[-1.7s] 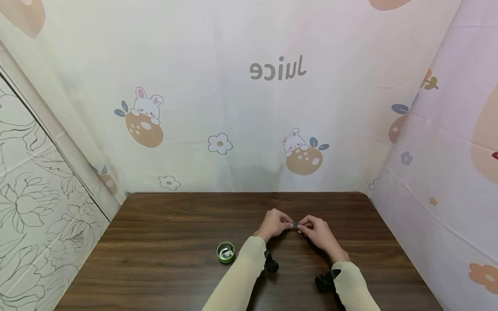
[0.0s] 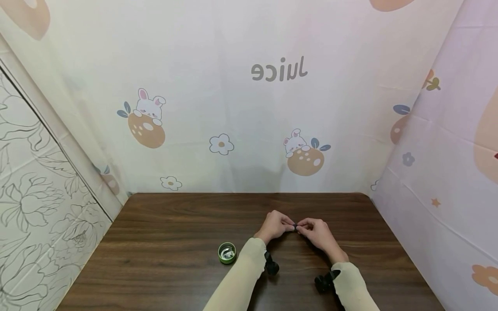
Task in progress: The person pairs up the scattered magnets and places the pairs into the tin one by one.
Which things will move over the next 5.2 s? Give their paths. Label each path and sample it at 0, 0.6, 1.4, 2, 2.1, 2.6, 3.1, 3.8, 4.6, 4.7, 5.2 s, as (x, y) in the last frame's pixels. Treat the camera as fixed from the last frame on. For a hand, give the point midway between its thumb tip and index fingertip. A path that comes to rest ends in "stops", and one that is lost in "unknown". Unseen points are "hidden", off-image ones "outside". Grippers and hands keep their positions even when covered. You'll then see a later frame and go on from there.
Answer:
small dark round magnet: (295, 226) (295, 227) (296, 227) (297, 227) (297, 226) (297, 227) (297, 226) (297, 227) (290, 227) (286, 225) (272, 225)
small dark round magnet: (296, 227) (296, 227) (297, 227) (297, 228) (298, 227) (298, 228) (298, 227) (298, 227) (290, 227) (287, 226) (273, 226)
left hand: (303, 228) (302, 227) (298, 207) (288, 203) (284, 207) (255, 226) (236, 237) (234, 250) (235, 254) stops
right hand: (306, 229) (306, 230) (307, 229) (307, 228) (307, 228) (307, 228) (307, 228) (307, 228) (299, 229) (296, 228) (283, 227)

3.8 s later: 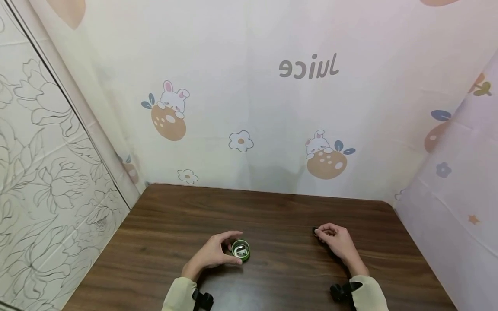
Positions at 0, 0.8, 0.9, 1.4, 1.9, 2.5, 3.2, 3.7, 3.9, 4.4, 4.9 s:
small dark round magnet: (314, 231) (306, 230) (303, 228) (289, 227) (283, 225) (278, 224) (267, 227) (253, 235) (250, 238) (245, 240) (241, 242)
small dark round magnet: (315, 232) (307, 231) (304, 229) (290, 228) (283, 226) (279, 225) (267, 228) (254, 235) (251, 239) (245, 240) (242, 243)
right hand: (325, 233) (317, 233) (313, 232) (300, 230) (294, 228) (289, 228) (277, 231) (264, 238) (260, 241) (254, 242) (251, 244)

